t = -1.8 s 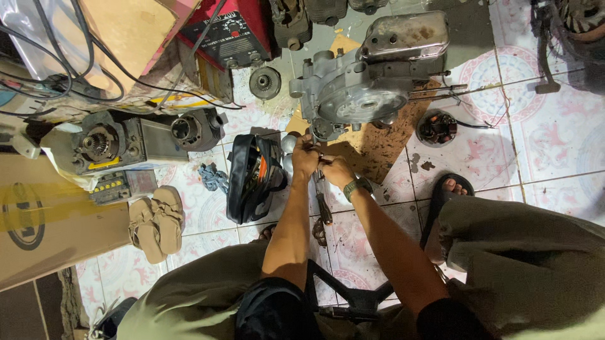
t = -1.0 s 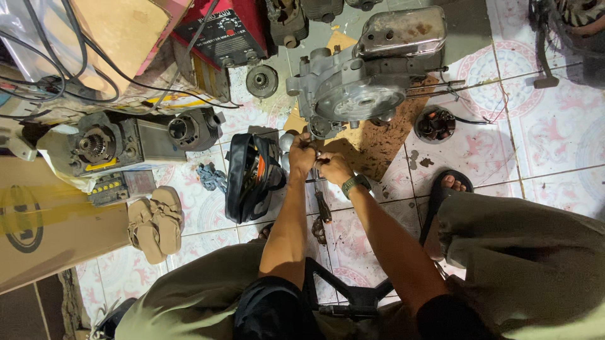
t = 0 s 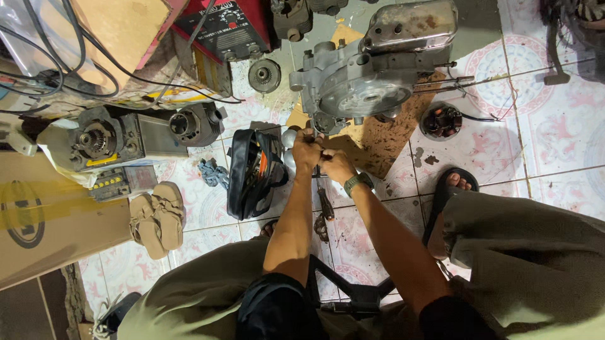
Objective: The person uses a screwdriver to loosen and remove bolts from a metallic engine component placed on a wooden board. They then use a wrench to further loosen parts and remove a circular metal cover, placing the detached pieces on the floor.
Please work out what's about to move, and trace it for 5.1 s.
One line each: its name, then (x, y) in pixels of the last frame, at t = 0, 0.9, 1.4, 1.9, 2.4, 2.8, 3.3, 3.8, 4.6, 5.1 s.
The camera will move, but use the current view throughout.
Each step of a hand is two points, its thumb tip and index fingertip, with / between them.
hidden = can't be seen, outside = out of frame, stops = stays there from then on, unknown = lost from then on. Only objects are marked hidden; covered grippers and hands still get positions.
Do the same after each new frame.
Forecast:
T-handle socket wrench: (320, 159) (322, 170) (354, 165) (354, 172) (360, 165) (368, 159) (372, 157) (376, 153) (371, 152) (372, 148)
small metal engine part: (311, 138) (308, 142) (312, 153) (321, 159) (321, 161) (326, 160) (344, 146) (329, 156) (321, 154) (325, 152)
left hand: (325, 136)/(315, 132) (313, 142)/(311, 141) (314, 156)/(315, 157) (323, 171)/(323, 171) (325, 173)/(324, 172) (331, 173)/(329, 158) (353, 153)/(350, 151) (341, 168)/(334, 162) (320, 149)/(321, 150) (332, 150)/(333, 151)
right hand: (315, 168)/(316, 156) (323, 173)/(321, 168) (353, 171)/(355, 168) (354, 177)/(358, 176) (358, 172)/(363, 169) (364, 163)/(368, 160) (368, 162)/(372, 158) (372, 158)/(377, 156) stops

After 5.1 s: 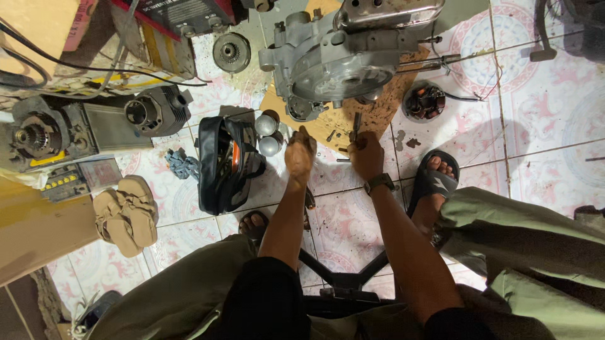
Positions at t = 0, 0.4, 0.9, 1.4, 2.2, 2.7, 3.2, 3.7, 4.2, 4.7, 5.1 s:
T-handle socket wrench: (354, 136) (361, 135) (359, 135) (359, 136) (325, 159) (320, 162) stops
small metal engine part: (304, 140) (324, 134) (305, 145) (318, 145) (301, 142) (290, 132) (289, 117) (288, 115) stops
left hand: (312, 137)/(314, 138) (337, 144)/(333, 147) (319, 151)/(321, 149) (330, 154)/(325, 152) (302, 146)/(301, 144) (297, 132)/(293, 131) (294, 115)/(287, 109) (293, 112)/(286, 104) stops
right hand: (352, 145)/(357, 139) (357, 144)/(362, 138) (357, 143)/(362, 138) (357, 144)/(362, 137) (323, 168)/(325, 163) (319, 159)/(322, 158) (301, 124)/(327, 105) (299, 120)/(320, 103) (301, 120)/(324, 105) (299, 119)/(322, 108) (296, 124)/(315, 130)

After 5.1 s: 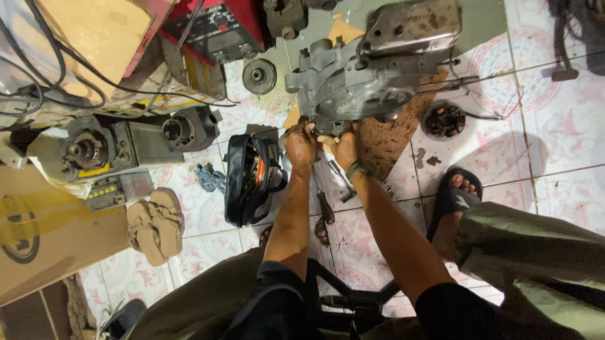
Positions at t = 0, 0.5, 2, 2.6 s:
right hand: (318, 138)/(337, 144) (321, 132)/(346, 119) (320, 137)/(340, 138) (323, 142)/(342, 131)

